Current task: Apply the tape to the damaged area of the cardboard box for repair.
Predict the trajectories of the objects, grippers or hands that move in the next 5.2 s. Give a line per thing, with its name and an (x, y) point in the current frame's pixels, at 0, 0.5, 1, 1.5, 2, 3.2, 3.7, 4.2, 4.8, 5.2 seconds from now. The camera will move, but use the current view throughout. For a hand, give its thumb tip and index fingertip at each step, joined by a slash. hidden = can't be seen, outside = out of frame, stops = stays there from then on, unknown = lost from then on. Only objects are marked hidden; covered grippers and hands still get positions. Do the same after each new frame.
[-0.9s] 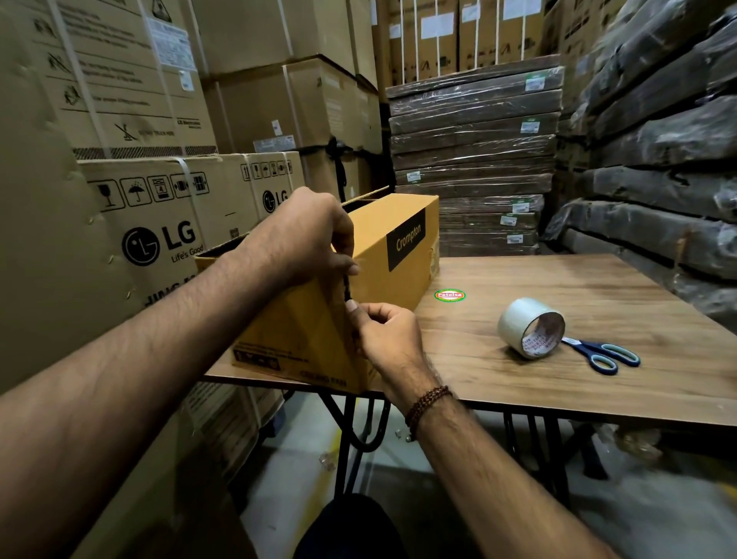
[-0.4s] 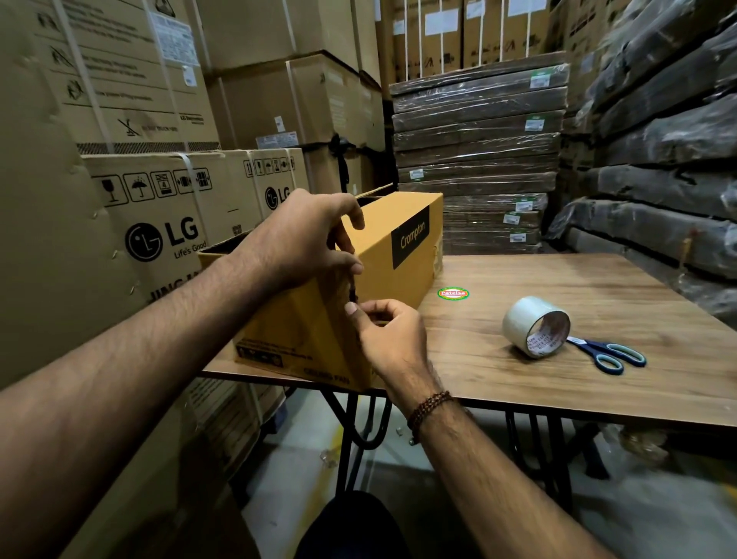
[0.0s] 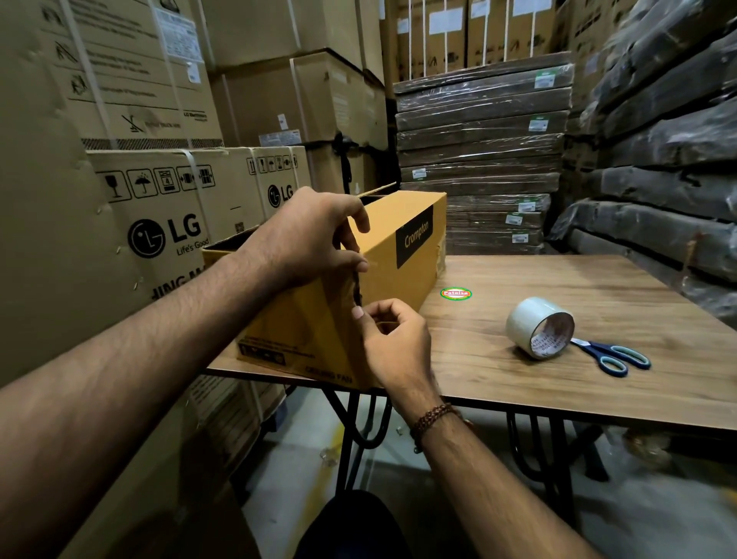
left hand: (367, 264)/(371, 226) (367, 261)/(370, 227) (367, 261)/(368, 228) (332, 283)/(356, 246) (352, 279)/(360, 246) (326, 281)/(356, 247) (351, 286)/(357, 245) (343, 282)/(358, 244) (339, 278)/(359, 243) (334, 274)/(358, 242)
right hand: (355, 308)/(364, 321) (355, 310)/(386, 303) (343, 300)/(386, 271) (347, 294)/(386, 271) (337, 299)/(382, 268) (380, 290)/(371, 295) (374, 290)/(386, 279) (376, 291)/(369, 262) (351, 296)/(369, 260) (348, 295)/(369, 262)

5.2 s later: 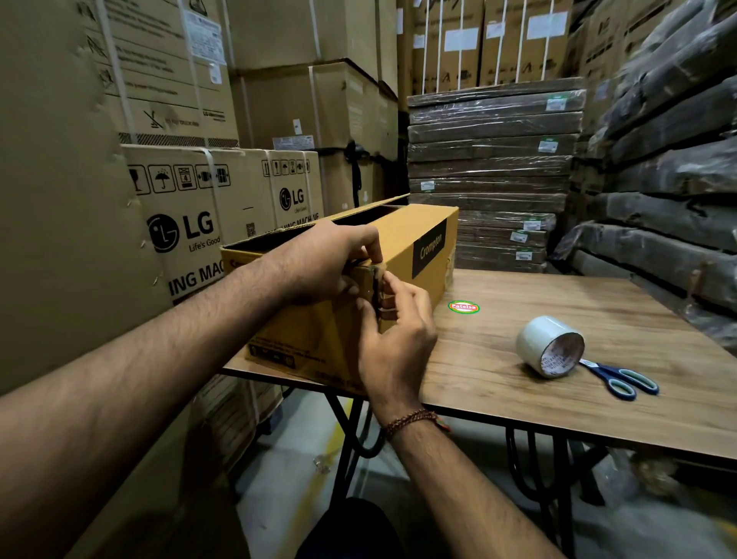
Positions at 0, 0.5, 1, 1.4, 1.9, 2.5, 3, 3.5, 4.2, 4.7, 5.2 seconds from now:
left hand: (355, 281)/(380, 251) (376, 285)/(381, 255) (371, 285)/(381, 255) (370, 297)/(382, 252) (360, 290)/(380, 249) (360, 290)/(376, 253) (361, 293)/(375, 255) (373, 288)/(376, 254) (363, 289)/(373, 253) (361, 290)/(375, 254) (332, 277)/(368, 250)
right hand: (367, 303)/(390, 272) (370, 304)/(387, 278) (369, 307)/(385, 282) (374, 313)/(389, 290) (377, 309)/(391, 263) (375, 313)/(384, 291) (371, 323)/(383, 297) (375, 305)/(383, 303) (365, 321)/(382, 288) (362, 327)/(379, 296) (350, 308)/(378, 257)

